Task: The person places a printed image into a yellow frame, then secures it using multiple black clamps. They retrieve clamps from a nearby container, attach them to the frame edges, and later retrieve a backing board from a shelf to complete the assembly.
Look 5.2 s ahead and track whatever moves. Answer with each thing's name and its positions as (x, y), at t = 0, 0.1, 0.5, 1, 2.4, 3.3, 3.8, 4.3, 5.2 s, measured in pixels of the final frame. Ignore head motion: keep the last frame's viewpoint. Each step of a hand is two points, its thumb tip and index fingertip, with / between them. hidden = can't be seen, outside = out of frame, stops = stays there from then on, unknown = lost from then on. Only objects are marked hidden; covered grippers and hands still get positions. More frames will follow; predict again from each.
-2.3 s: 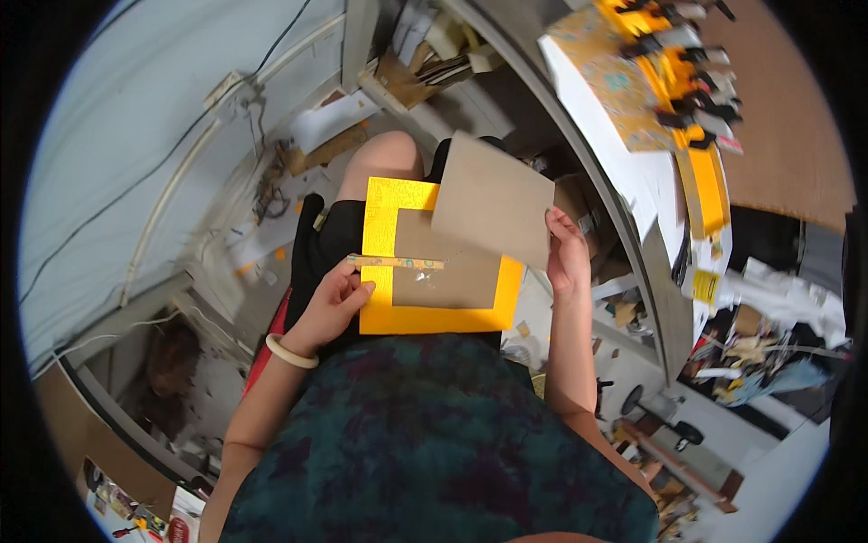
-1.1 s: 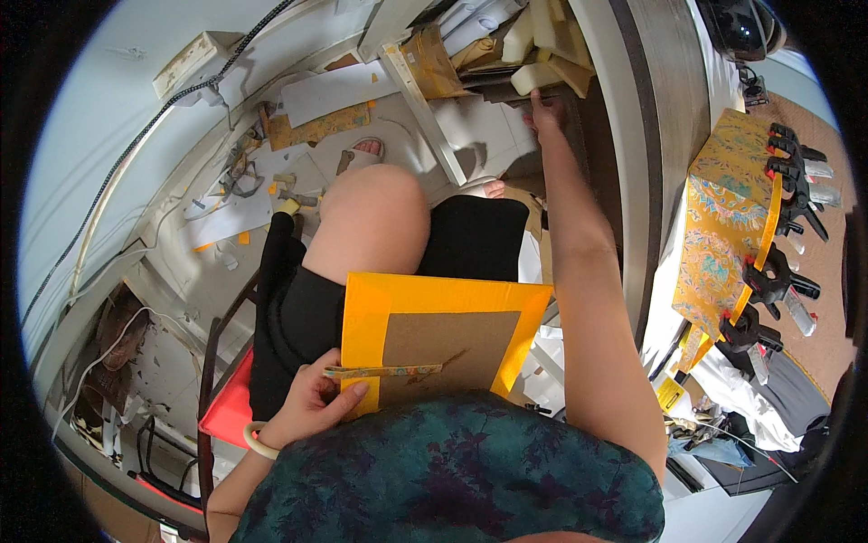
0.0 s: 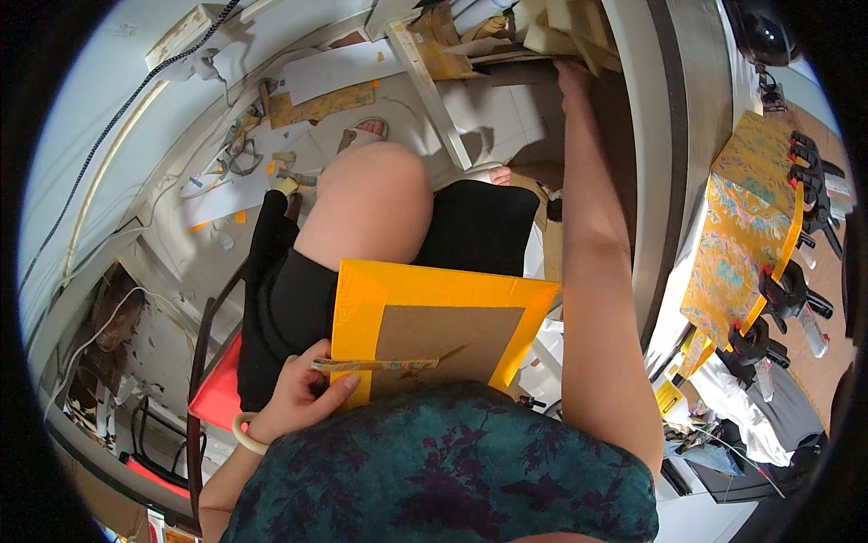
yellow-bordered board: (441, 337) (442, 337) (440, 330) (426, 323) (408, 298) (409, 298) (412, 303) (439, 255) (443, 263)
narrow patterned strip: (377, 364) (376, 365) (377, 362) (367, 351) (317, 338) (315, 337) (315, 335) (326, 341) (326, 344)
large rectangular grey cardboard sheet: hidden hidden (540, 98) (574, 174) (429, 291) (424, 292) (427, 295) (445, 330) (449, 331)
left hand: (354, 380)/(351, 364) (355, 380)/(351, 363) (353, 379)/(350, 362) (349, 372)/(350, 345) (358, 360)/(358, 334) (358, 360)/(359, 340) (356, 360)/(356, 337) (367, 370)/(366, 356) (366, 369)/(365, 359)
right hand: (557, 57)/(560, 59) (563, 58)/(571, 63) (581, 94)/(588, 97) (589, 236)/(590, 227) (508, 370)/(505, 363) (510, 366)/(506, 364) (510, 364)/(502, 363) (545, 167)/(535, 161) (590, 91)/(586, 90)

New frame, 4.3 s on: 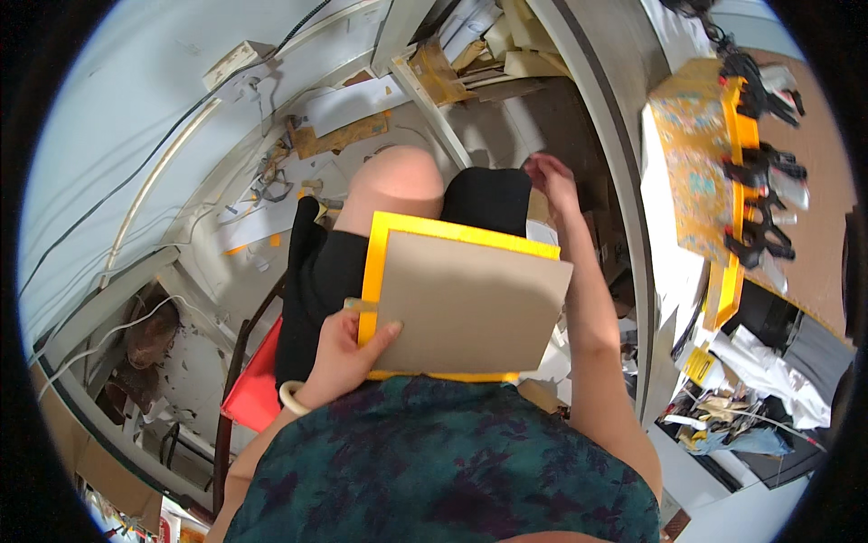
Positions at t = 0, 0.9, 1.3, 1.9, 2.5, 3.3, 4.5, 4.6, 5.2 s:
yellow-bordered board: (454, 233) (459, 239) (456, 222) (400, 209) stops
large rectangular grey cardboard sheet: (468, 305) (471, 300) (467, 294) (475, 283) stops
notched grey cardboard sheet: hidden hidden (546, 147) (482, 306) (484, 318) (537, 148) (516, 92) (515, 93) hidden
bunch of pale yellow foam pieces: (529, 38) (529, 38) (529, 38) (529, 38) (529, 38) (529, 38) (529, 38) (529, 38) (518, 131)
left hand: (397, 328)/(396, 319) (396, 325)/(395, 319) (393, 316)/(394, 306) (366, 288)/(380, 262) (410, 321)/(411, 275) (374, 253)/(373, 241) (391, 269)/(386, 264) stops
right hand: (538, 158)/(530, 155) (569, 90)/(566, 90) (583, 188)/(575, 183) (561, 315)/(561, 278) (544, 326)/(560, 290) (583, 181)/(572, 177) (542, 85)/(551, 91) (537, 84)/(545, 91) (535, 107)/(528, 127)

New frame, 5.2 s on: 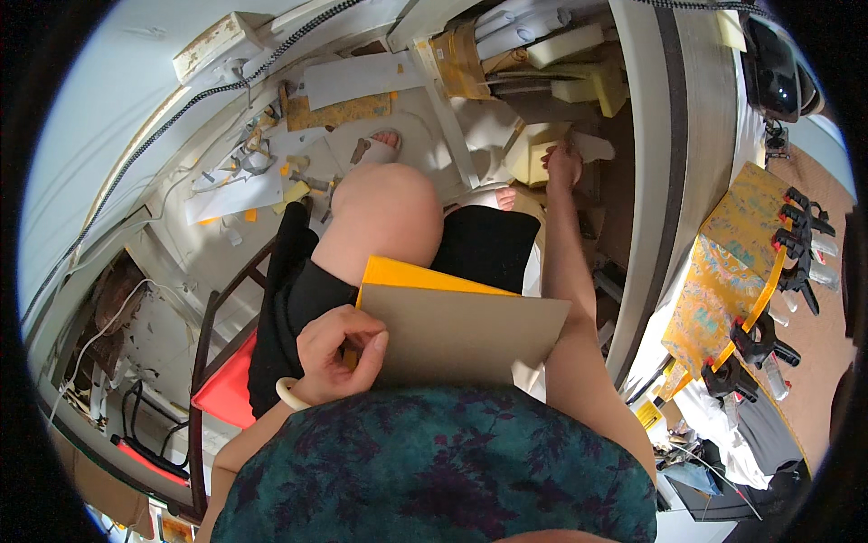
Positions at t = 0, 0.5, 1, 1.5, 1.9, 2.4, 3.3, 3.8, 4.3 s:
yellow-bordered board: (420, 276) (416, 275) (416, 423) (416, 364) (433, 369) (447, 351) (422, 358) (440, 380) (471, 346)
narrow patterned strip: hidden hidden hidden (378, 374) (390, 378) (394, 367) hidden hidden hidden
large rectangular grey cardboard sheet: (461, 337) (450, 334) (438, 361) (536, 288) (549, 126) (536, 115) (562, 112) stops
left hand: (383, 332)/(378, 330) (364, 320)/(333, 288) (383, 386)/(370, 336) (349, 344)/(358, 336) (359, 345)/(362, 334) (358, 351)/(352, 331) (327, 386)/(316, 372) (331, 436)/(324, 432) (348, 408)/(347, 395)
right hand: (561, 134)/(546, 152) (577, 272)/(547, 266) (504, 390)/(523, 353) (557, 351)/(557, 336) (596, 148)/(593, 148) (602, 108)/(600, 106) (546, 169)/(548, 172) (527, 161)/(550, 169) (530, 134)/(544, 142)

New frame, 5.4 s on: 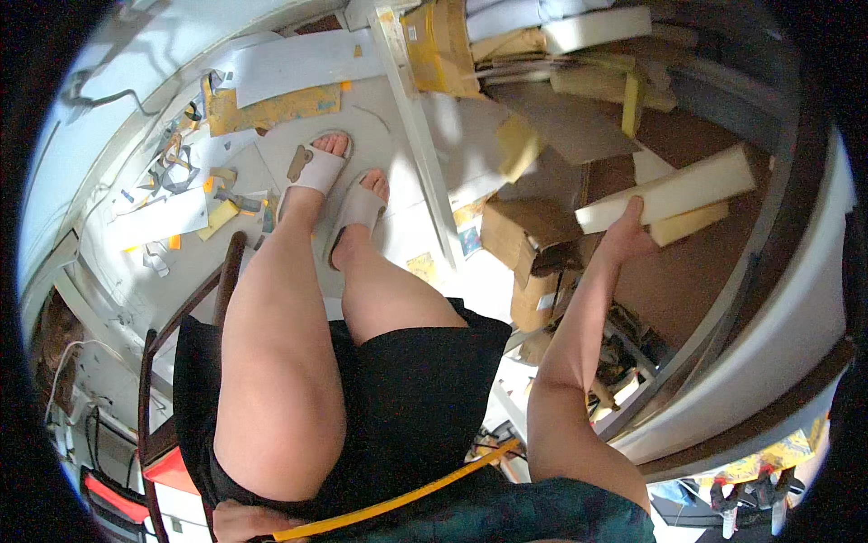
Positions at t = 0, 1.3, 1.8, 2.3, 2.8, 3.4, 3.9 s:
yellow-bordered board: (400, 497) (407, 502) (432, 502) (491, 464) (406, 495) (367, 489) (360, 504)
narrow patterned strip: hidden hidden hidden hidden hidden (321, 515) (298, 510)
bunch of pale yellow foam pieces: (667, 197) (643, 29) (645, 21) (645, 21) (645, 21) (645, 21) hidden
notched yellow foam sheet: (518, 144) (518, 144) (518, 144) (533, 140) (672, 219) (669, 24) hidden
left hand: (295, 367)/(293, 353) (283, 541)/(288, 542) outside/(289, 541) outside/(297, 534) (308, 531)/(297, 517) (290, 508)/(287, 496) (257, 505)/(262, 486)
right hand: (637, 189)/(663, 205) (619, 91)/(682, 81) (504, 161)/(511, 170) (513, 154)/(516, 163) (636, 219)/(632, 223) (670, 58)/(654, 63) (581, 375)/(549, 334)

